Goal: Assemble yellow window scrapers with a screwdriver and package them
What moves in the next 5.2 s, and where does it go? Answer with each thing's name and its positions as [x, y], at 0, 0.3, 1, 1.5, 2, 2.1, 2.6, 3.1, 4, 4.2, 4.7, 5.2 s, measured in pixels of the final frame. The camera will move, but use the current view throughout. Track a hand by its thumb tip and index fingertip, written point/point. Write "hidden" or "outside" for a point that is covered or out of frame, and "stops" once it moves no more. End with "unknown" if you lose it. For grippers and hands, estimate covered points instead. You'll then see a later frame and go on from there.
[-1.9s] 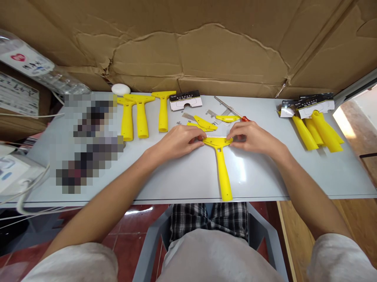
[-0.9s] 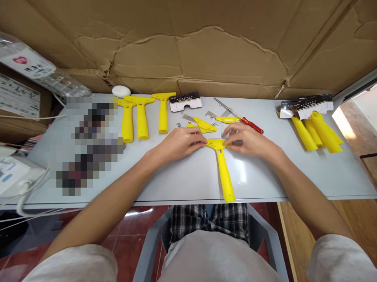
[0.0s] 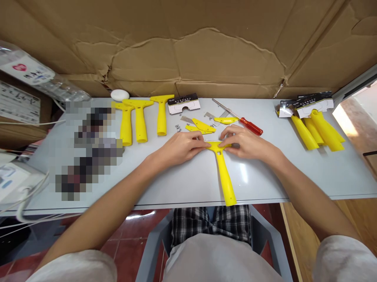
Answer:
left hand: [205, 147]/[210, 148] [205, 147]/[208, 148] [205, 148]/[210, 149] [172, 162]/[177, 158] [166, 171]/[170, 170] [167, 173]/[171, 171] [163, 174]/[169, 173] [163, 173]/[168, 173] [190, 148]/[195, 147] [196, 146]/[203, 143] [199, 145]/[203, 145] [200, 146]/[202, 146]
right hand: [225, 148]/[218, 150] [226, 148]/[219, 150] [226, 149]/[220, 150] [234, 128]/[232, 131] [223, 129]/[219, 130] [215, 128]/[210, 130] [213, 110]/[207, 112] [211, 115]/[208, 119] [218, 141]/[217, 144] [213, 143]/[213, 147] [208, 143]/[207, 147] [218, 140]/[208, 148]

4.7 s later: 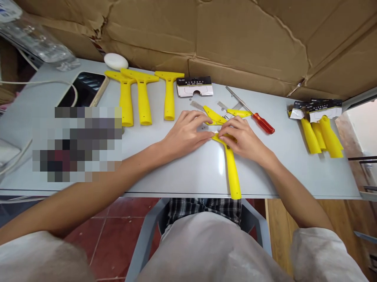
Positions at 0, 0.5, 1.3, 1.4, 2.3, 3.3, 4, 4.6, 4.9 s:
left hand: [210, 136]/[212, 137] [211, 137]/[211, 138] [208, 135]/[210, 138] [208, 135]/[209, 137] [209, 132]/[212, 134] [208, 134]/[214, 131] [205, 156]/[205, 135] [206, 156]/[203, 137] [205, 156]/[202, 139]
right hand: [220, 136]/[217, 140] [230, 134]/[219, 141] [244, 136]/[234, 136] [246, 143]/[237, 143] [238, 139]/[233, 140] [240, 143]/[234, 141] [234, 160]/[239, 138] [244, 153]/[239, 145] [237, 110]/[230, 108]

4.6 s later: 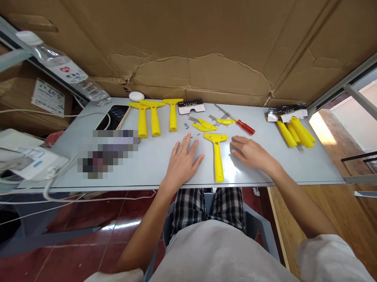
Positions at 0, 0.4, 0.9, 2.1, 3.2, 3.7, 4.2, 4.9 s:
yellow window scraper: [217, 154] [217, 154] [217, 154] [212, 155] [205, 150] [203, 150] [204, 147] [204, 146]
left hand: [202, 155]/[199, 141] [201, 155]/[198, 143] [200, 153]/[201, 146] [213, 157]/[215, 150] [211, 149]/[212, 139] [203, 150]/[208, 138] [214, 147]/[214, 142] [214, 147]/[211, 142]
right hand: [232, 150]/[229, 145] [223, 119]/[218, 118] unknown

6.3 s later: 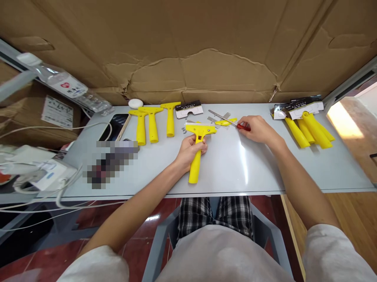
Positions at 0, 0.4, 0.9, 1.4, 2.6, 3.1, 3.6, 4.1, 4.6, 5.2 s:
red-handled screwdriver: [233, 124] [241, 113] [249, 118] [249, 118] hidden hidden [234, 106] [232, 105] [230, 107] [230, 107]
right hand: [241, 130]/[238, 127] [248, 115]/[251, 108] [259, 113]/[265, 105] [259, 114]/[266, 107] unknown

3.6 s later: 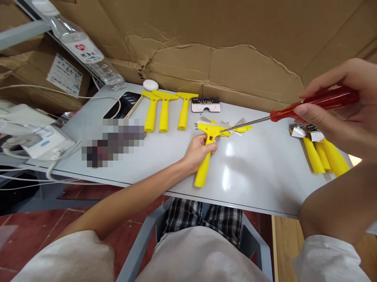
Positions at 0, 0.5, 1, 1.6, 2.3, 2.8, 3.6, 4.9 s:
right hand: [295, 117]/[303, 98] [292, 115]/[298, 101] [285, 116]/[298, 104] [296, 116]/[308, 109] [292, 127]/[297, 113] [292, 128]/[299, 111] [287, 131]/[292, 114] [284, 117]/[288, 113]

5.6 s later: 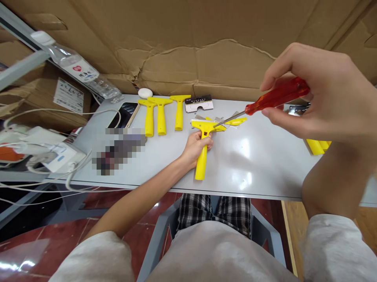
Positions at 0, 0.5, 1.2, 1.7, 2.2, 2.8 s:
right hand: [264, 112]/[266, 95] [262, 104]/[266, 90] [260, 103]/[268, 85] unknown

